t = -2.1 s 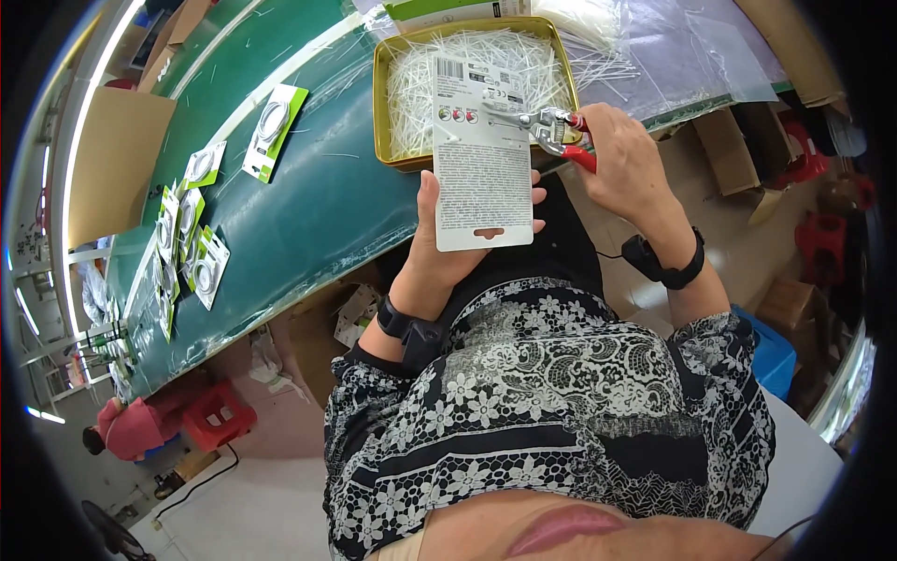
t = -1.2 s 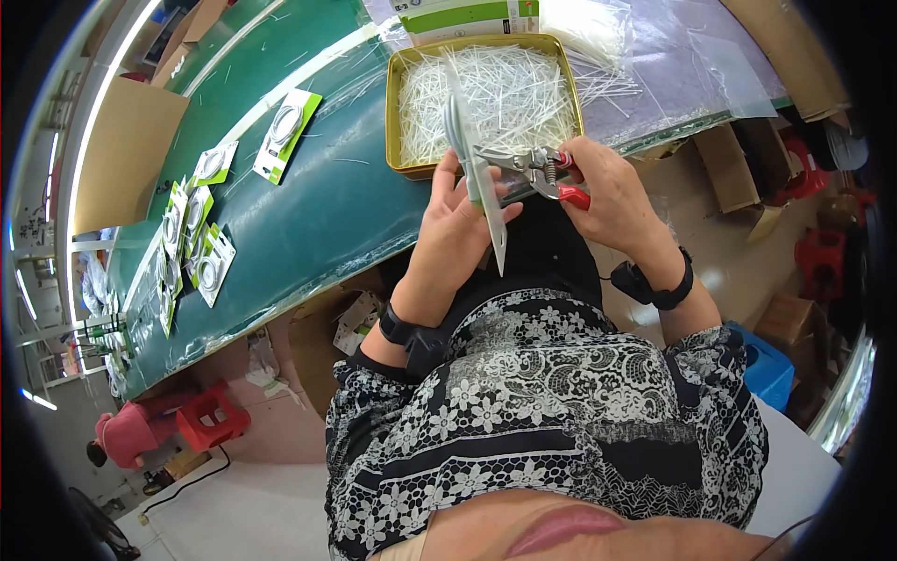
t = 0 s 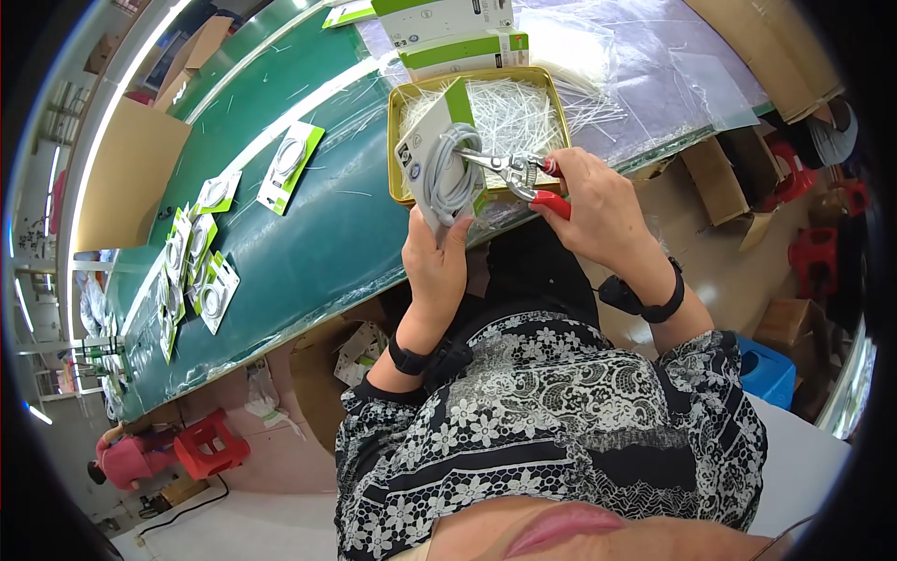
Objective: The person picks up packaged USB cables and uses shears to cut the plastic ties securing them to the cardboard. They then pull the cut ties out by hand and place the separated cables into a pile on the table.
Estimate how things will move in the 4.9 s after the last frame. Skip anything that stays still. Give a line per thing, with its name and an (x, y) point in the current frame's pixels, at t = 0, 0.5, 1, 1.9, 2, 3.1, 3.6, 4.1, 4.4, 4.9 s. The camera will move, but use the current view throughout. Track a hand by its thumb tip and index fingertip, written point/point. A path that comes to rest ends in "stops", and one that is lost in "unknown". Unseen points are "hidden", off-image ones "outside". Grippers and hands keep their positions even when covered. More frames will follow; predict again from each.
red-handled shears: (521, 175) (535, 178) (545, 155) (512, 119) (532, 114) (503, 174) (524, 139) (510, 88) (570, 101) (534, 90)
USB cable on green-white card: (443, 161) (442, 164) (464, 175) (362, 369) (366, 395) hidden hidden hidden hidden hidden
USB cable on green-white card: (290, 165) (290, 165) (290, 165) (290, 165) (290, 165) (345, 194) (415, 173) (446, 177) (419, 180) (448, 179)
left hand: (467, 215)/(440, 194) (453, 216)/(429, 197) (465, 225)/(446, 194) (360, 402)/(349, 378) (368, 418)/(358, 397) (300, 228)/(367, 161) (387, 214)/(438, 152) (422, 217)/(483, 158) (388, 226)/(448, 148) (434, 233)/(477, 158)
right hand: (547, 200)/(557, 162) (555, 206)/(566, 168) (543, 161)/(549, 120) (551, 123)/(528, 99) (563, 122)/(544, 92) (532, 194)/(521, 147) (523, 178)/(519, 135) (493, 130)/(496, 109) (555, 137)/(552, 106) (501, 130)/(501, 115)

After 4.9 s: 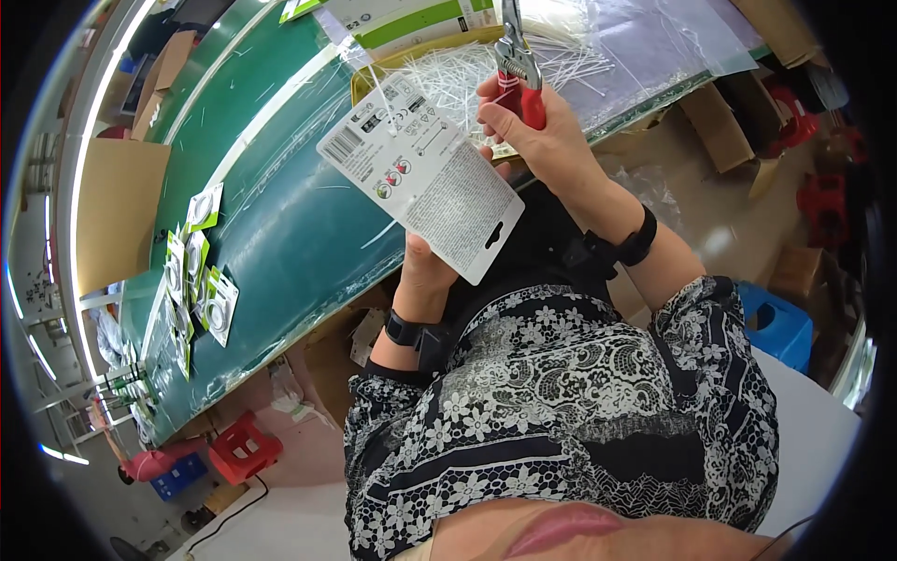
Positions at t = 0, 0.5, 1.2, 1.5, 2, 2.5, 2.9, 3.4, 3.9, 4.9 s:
red-handled shears: (516, 67) (571, 39) (445, 115) (509, 68) (515, 65) (503, 89) (522, 141) (504, 150) (514, 157) (460, 124)
USB cable on green-white card: (422, 177) (419, 170) (426, 180) (428, 169) (431, 163) (429, 158) (404, 162) (415, 164) (420, 167) (457, 177)
left hand: (411, 236)/(460, 146) (387, 217)/(453, 137) (407, 228)/(454, 166) (402, 225)/(474, 147) (411, 219)/(475, 144) (411, 209)/(452, 139) (344, 203)/(424, 126) (397, 215)/(451, 148) (408, 220)/(460, 150) (462, 214)/(476, 157)
right hand: (482, 114)/(482, 97) (527, 77)/(530, 50) (458, 143)/(463, 100) (475, 122)/(483, 98) (474, 119)/(483, 98) (469, 125)/(480, 98) (546, 156)/(547, 117) (540, 169)/(539, 139) (551, 180)/(554, 159) (463, 158)/(469, 122)

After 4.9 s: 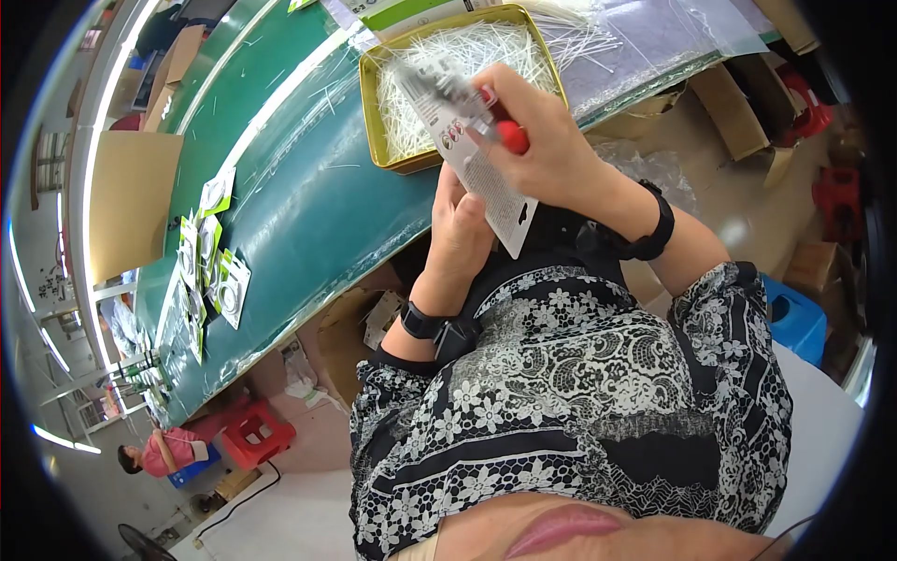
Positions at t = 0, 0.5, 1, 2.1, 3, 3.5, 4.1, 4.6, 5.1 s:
red-handled shears: (462, 101) (521, 162) (509, 171) (541, 89) (531, 61) (486, 67) (580, 16) (320, 146) (288, 128)
USB cable on green-white card: (462, 157) (423, 148) (428, 136) (435, 110) (445, 129) (433, 160) (430, 374) hidden hidden
left hand: (468, 195)/(482, 136) (421, 191)/(448, 125) (460, 188)/(432, 123) (416, 138)/(384, 96) (428, 150)/(402, 103) (417, 189)/(382, 141) (404, 380)/(379, 376) (235, 361)/(225, 369) (198, 283)/(193, 290)
right hand: (467, 136)/(472, 98) (542, 189)/(540, 144) (529, 200)/(530, 167) (580, 103)/(579, 68) (557, 104)/(548, 66) (473, 88)/(463, 63) (586, 48)/(575, 7) (345, 169)/(339, 155) (296, 138)/(282, 118)

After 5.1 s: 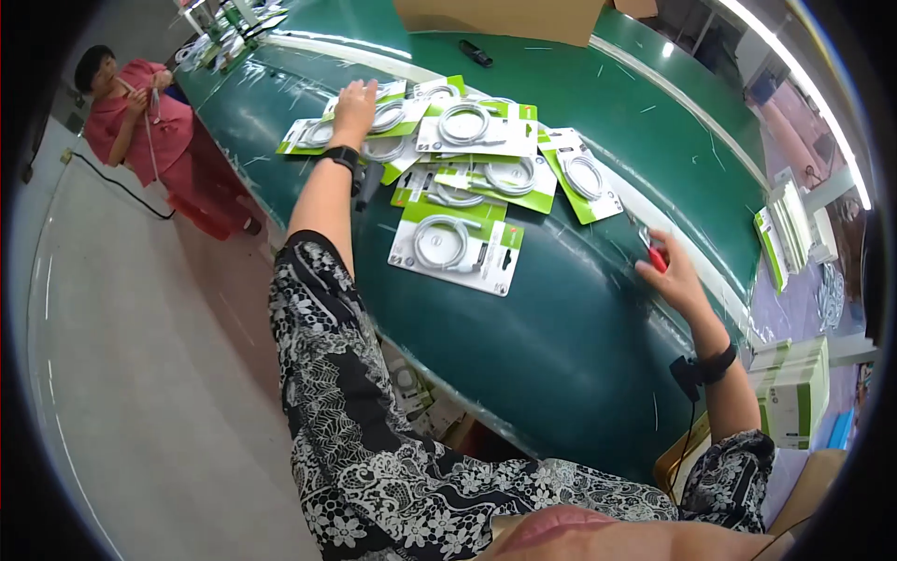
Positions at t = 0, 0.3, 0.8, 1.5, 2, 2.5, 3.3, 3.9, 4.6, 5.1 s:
red-handled shears: (648, 244) (524, 66) (525, 140) (696, 253) (753, 429) (707, 507) (659, 501) (655, 451) (659, 454) (668, 454)
USB cable on green-white card: (307, 136) (307, 136) (307, 136) (307, 136) (329, 133) (347, 206) (522, 414) (665, 470) (682, 487) (683, 490)
pile of carded USB cables: (455, 175) (452, 158) (467, 191) (567, 456) stops
left hand: (377, 90)/(361, 80) (391, 100)/(367, 93) (432, 126)/(416, 111) (381, 132)/(387, 105) (323, 155)/(324, 136) (329, 233)/(340, 207) (461, 390)/(467, 342) (613, 462)/(626, 414) (637, 471)/(650, 422) (644, 474)/(658, 434)
right hand: (642, 260)/(654, 229) (522, 97)/(523, 79) (517, 154)/(526, 133) (686, 268)/(691, 252) (737, 447)/(743, 415) (692, 529)/(703, 483) (659, 522)/(660, 480) (638, 466)/(675, 443) (643, 471)/(669, 452) (654, 474)/(683, 451)

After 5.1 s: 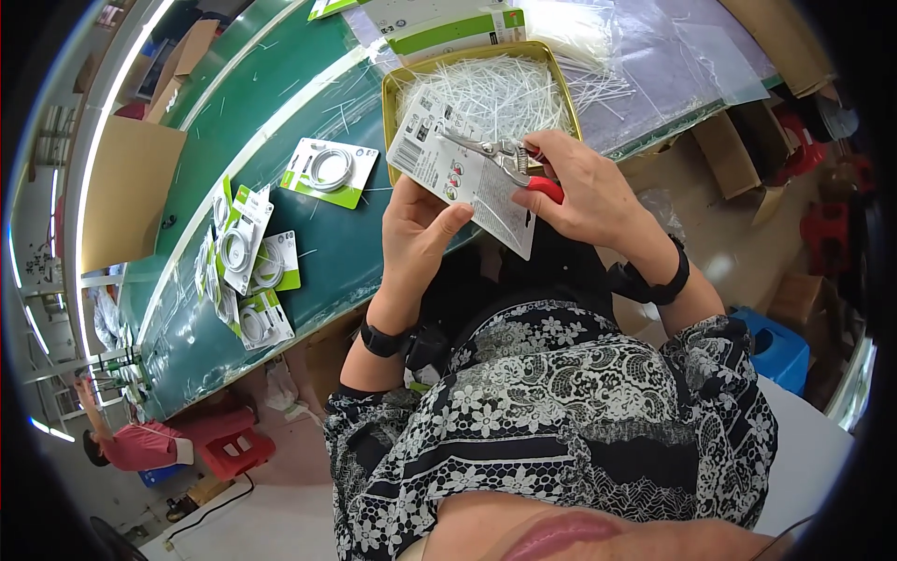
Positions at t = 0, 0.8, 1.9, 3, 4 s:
red-handled shears: (510, 163) (526, 198) (529, 194) (486, 213) (529, 80)
USB cable on green-white card: (462, 171) (448, 150) (433, 143) (396, 220) (384, 346)
left hand: (467, 204)/(446, 160) (435, 192)/(412, 145) (413, 171)/(400, 142) (401, 169)/(414, 154) (380, 328)/(380, 327)
right hand: (520, 194)/(532, 143) (540, 222)/(545, 165) (544, 222)/(546, 169) (496, 247)/(493, 201) (549, 91)/(541, 58)

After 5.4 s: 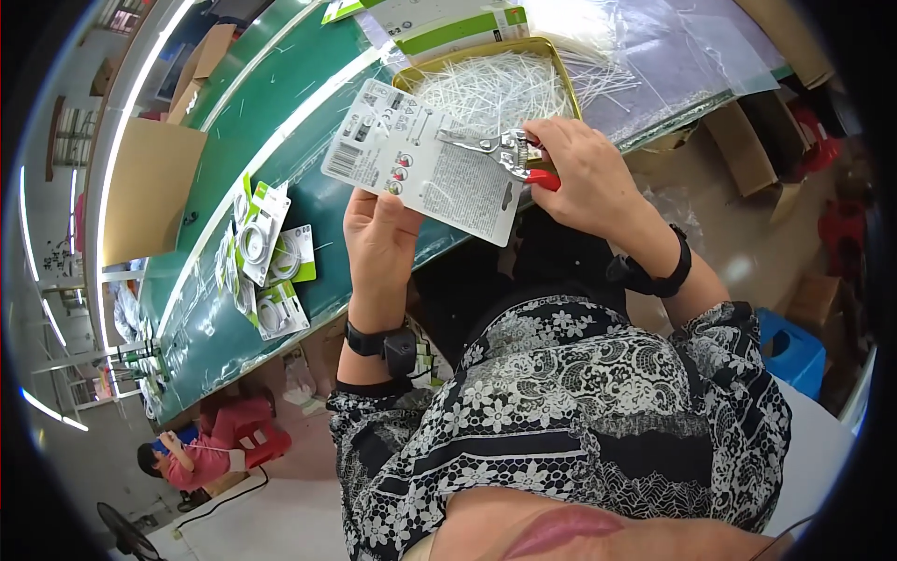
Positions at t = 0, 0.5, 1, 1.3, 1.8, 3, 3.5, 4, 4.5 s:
red-handled shears: (512, 153) (524, 155) (531, 160) (530, 151) (500, 111) (519, 94) stops
USB cable on green-white card: (425, 160) (435, 167) (458, 169) (468, 168) (484, 167) (471, 137) (424, 121) (393, 116) (517, 198)
left hand: (382, 194)/(386, 162) (408, 205)/(403, 169) (434, 192)/(430, 158) unknown
right hand: (540, 174)/(531, 129) (555, 175)/(547, 136) (560, 180)/(552, 148) (555, 171)/(548, 138) (494, 143)/(494, 95) (519, 98)/(504, 90) (482, 157)/(465, 141) (470, 142)/(454, 119) (533, 158)/(490, 142)

